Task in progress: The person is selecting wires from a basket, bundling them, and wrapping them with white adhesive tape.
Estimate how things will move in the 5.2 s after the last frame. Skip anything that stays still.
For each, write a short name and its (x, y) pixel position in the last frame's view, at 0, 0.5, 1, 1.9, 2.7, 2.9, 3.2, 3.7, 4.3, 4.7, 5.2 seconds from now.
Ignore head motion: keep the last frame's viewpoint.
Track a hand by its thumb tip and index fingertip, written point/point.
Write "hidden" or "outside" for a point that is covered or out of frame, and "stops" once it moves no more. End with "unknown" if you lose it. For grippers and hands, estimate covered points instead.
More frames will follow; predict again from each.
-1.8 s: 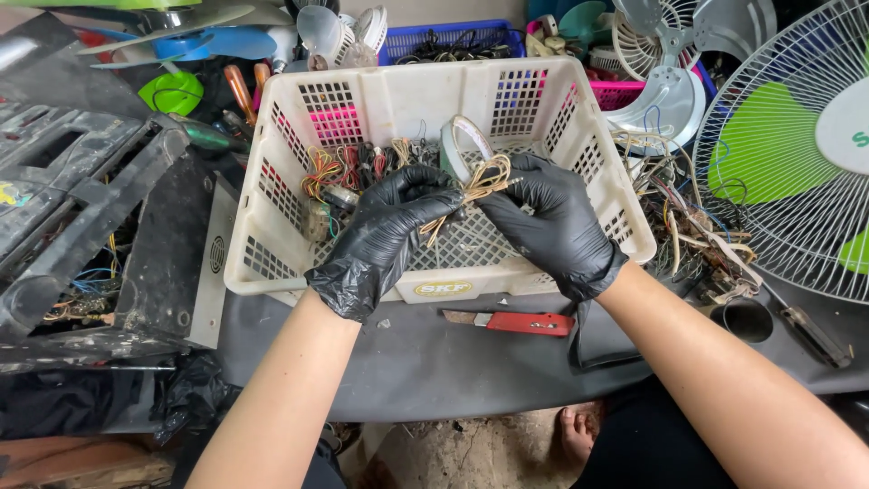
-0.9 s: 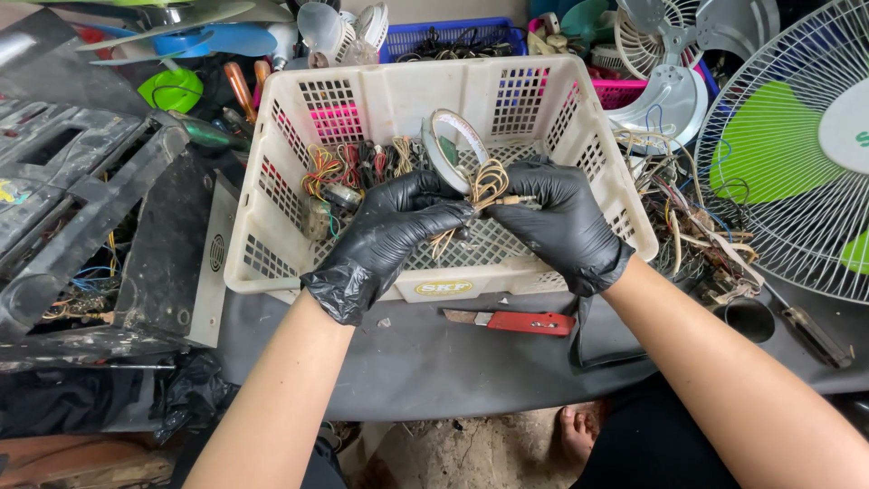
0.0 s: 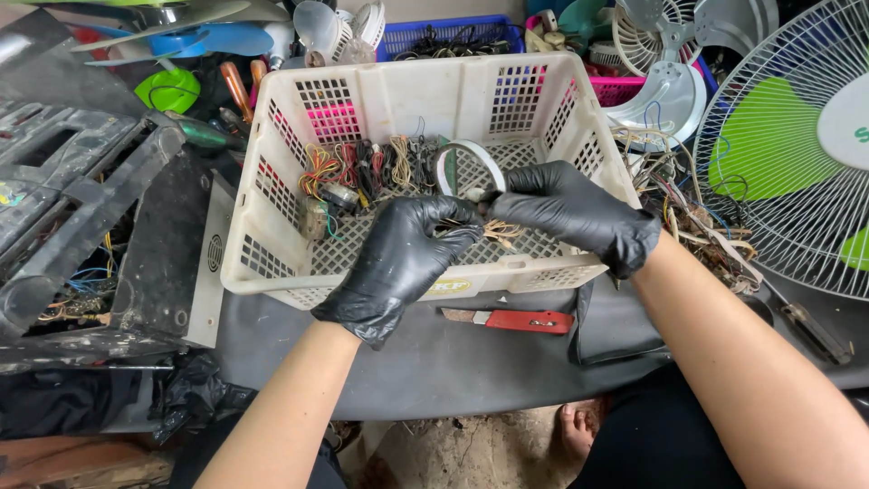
beige earphone wire bundle: (489, 228) (476, 226) (450, 219) (439, 143) (455, 176) (456, 180) (467, 190) (468, 207) (459, 205) (452, 220) (464, 293)
white tape roll: (470, 174) (509, 155) (493, 149) (471, 191) (512, 194) (513, 199) (518, 205) (519, 210) (516, 200) (513, 197) (499, 245)
left hand: (479, 228)/(484, 212) (480, 225)/(488, 216) (478, 214)/(480, 205) (434, 163)/(422, 146) (456, 195)/(445, 159) (455, 196)/(451, 169) (463, 195)/(460, 178) (467, 213)/(462, 187) (465, 207)/(464, 186) (457, 227)/(447, 208) (467, 299)/(454, 287)
right hand: (488, 195)/(481, 204) (461, 185)/(473, 172) (480, 177)/(477, 199) (474, 229)/(473, 190) (493, 183)/(481, 180) (496, 175)/(483, 176) (503, 175)/(489, 179) (505, 169)/(488, 182) (508, 178)/(497, 198) (510, 194)/(502, 199) (488, 214)/(472, 223)

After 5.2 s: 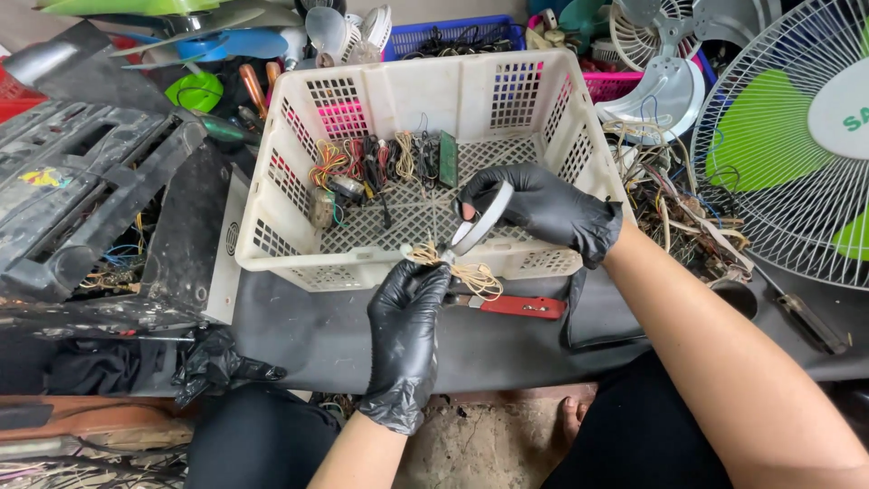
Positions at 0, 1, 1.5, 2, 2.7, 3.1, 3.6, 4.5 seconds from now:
white tape roll: (481, 220) (467, 214) (450, 210) stops
red utility knife: (508, 304) (508, 304) (508, 304) (503, 305) (565, 290) (577, 259) (558, 267) (520, 270)
left hand: (452, 271)/(441, 261) (460, 273)/(449, 267) (461, 276)/(452, 272) (462, 274)/(453, 271) (460, 276)/(450, 275) (452, 280)/(452, 278) (452, 281)/(453, 273) (452, 280)/(451, 271)
right hand: (469, 190)/(456, 200) (463, 204)/(455, 191) (474, 194)/(466, 189) (525, 319)/(518, 311) (557, 317)/(559, 298) (586, 265)/(580, 265) (573, 284)/(554, 271) (522, 277)/(530, 279)

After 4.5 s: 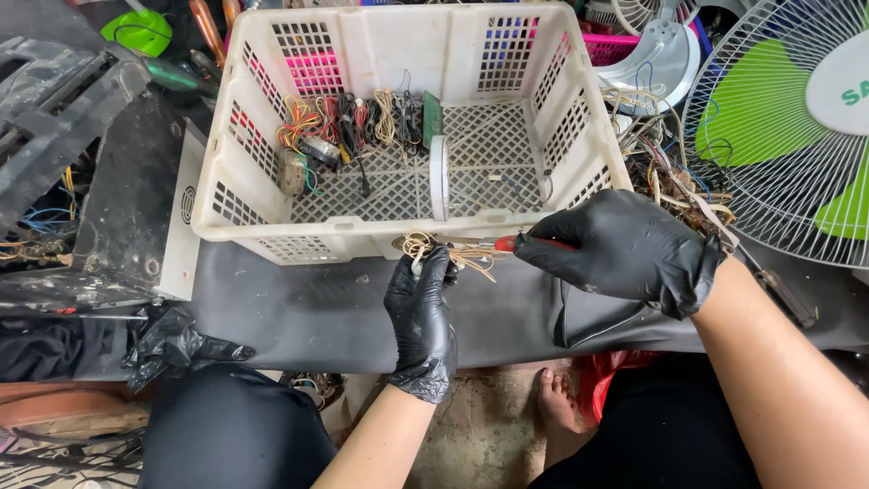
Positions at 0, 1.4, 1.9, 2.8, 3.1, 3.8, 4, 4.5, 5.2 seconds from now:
red utility knife: (509, 244) (506, 250) (501, 250) (504, 252) (529, 246) (523, 241) (523, 249) (476, 292) (481, 286)
left hand: (440, 255)/(438, 245) (438, 258)/(433, 243) (435, 259)/(426, 242) (438, 258)/(431, 241) (438, 257)/(431, 242) (434, 264)/(428, 248) (429, 258)/(422, 246) (435, 247)/(422, 239) (460, 253)/(451, 241)
right hand: (519, 253)/(525, 255) (514, 259)/(569, 281) (508, 259)/(566, 284) (510, 258)/(569, 284) (542, 251)/(591, 281) (532, 243)/(596, 280) (529, 254)/(574, 276) (503, 286)/(502, 279) (488, 253)/(468, 242)

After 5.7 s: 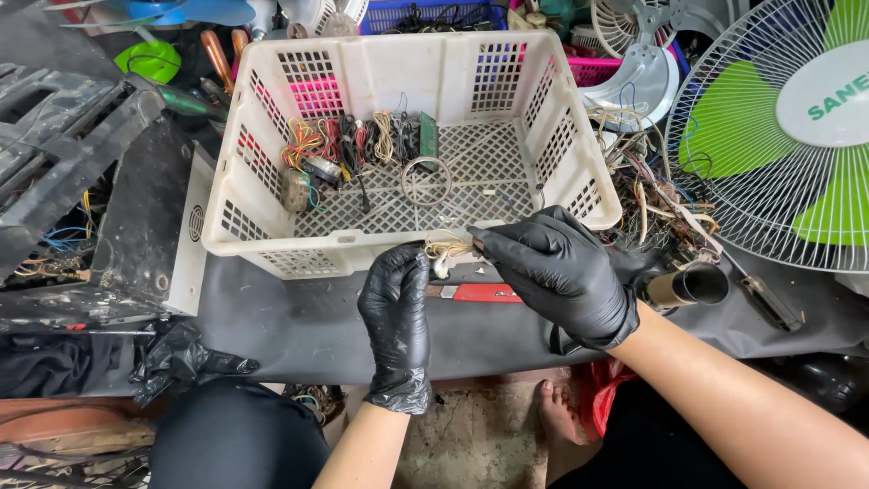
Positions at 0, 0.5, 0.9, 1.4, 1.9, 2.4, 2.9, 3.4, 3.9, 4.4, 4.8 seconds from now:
beige earphone wire bundle: (449, 249) (449, 258) (460, 268) (468, 291) (450, 264) (446, 261) (452, 266) (447, 262) (457, 269) (456, 264) (468, 264)
left hand: (431, 259)/(424, 250) (446, 255)/(436, 238) (455, 269)/(439, 260) (458, 274)/(451, 271) (445, 259)/(435, 245) (444, 258)/(435, 246) (466, 277)/(452, 243) (453, 269)/(444, 255) (453, 275)/(451, 258) (468, 276)/(449, 245) (462, 275)/(458, 254)
right hand: (496, 255)/(476, 243) (485, 258)/(464, 257) (478, 270)/(466, 273) (470, 276)/(460, 285) (471, 260)/(466, 260) (476, 259)/(457, 248) (482, 255)/(465, 248) (479, 258)/(462, 252) (472, 259)/(470, 268) (480, 259)/(478, 264) (477, 263)/(481, 272)

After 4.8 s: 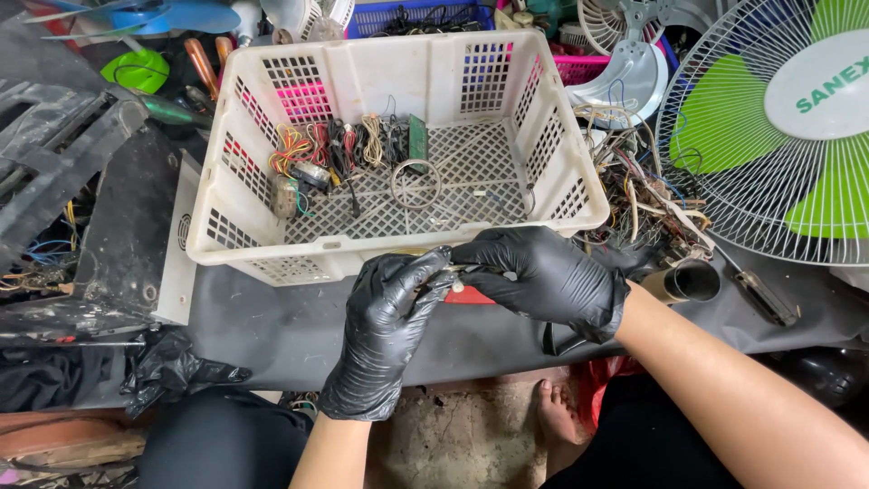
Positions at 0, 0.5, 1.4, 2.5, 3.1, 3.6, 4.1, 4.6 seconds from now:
beige earphone wire bundle: (454, 269) (452, 269) (451, 269) (453, 203) (451, 78) (362, 78) (290, 115) (296, 126)
left hand: (448, 280)/(443, 259) (443, 272)/(435, 259) (441, 278)/(441, 258) (332, 204)/(298, 165) (298, 143)/(293, 134) (269, 147)/(286, 134) (273, 149)/(276, 145) (285, 147)/(288, 155)
right hand: (461, 269)/(466, 277) (480, 291)/(461, 282) (471, 284)/(453, 275) (480, 203)/(460, 218) (456, 76)/(446, 84) (361, 64)/(362, 88) (298, 119)/(299, 120) (299, 148)/(309, 140)

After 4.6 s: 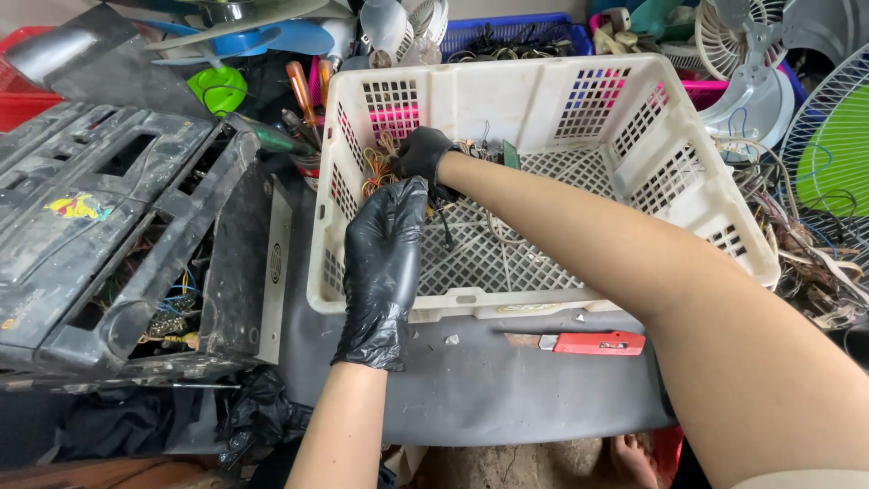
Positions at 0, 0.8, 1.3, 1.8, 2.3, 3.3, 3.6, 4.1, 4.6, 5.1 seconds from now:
white tape roll: (509, 227) (509, 227) (581, 197) (636, 265) (604, 286) (568, 284) (574, 285) (552, 261) (553, 275) (550, 297)
left hand: (430, 184)/(428, 191) (449, 193)/(438, 188) (470, 208)/(460, 201) (611, 324)/(611, 293) (615, 347)/(616, 331) (598, 347)/(606, 326) (603, 347)/(612, 328) (572, 324)/(579, 302) (580, 341)/(570, 315) (557, 321)/(513, 294)
right hand: (390, 170)/(397, 161) (506, 183)/(509, 172) (627, 168)/(607, 134) (662, 248)/(650, 202) (650, 258)/(646, 195) (639, 320)/(659, 281) (654, 320)/(655, 308) (665, 288)/(676, 325) (599, 344)/(582, 321) (609, 344)/(590, 334)

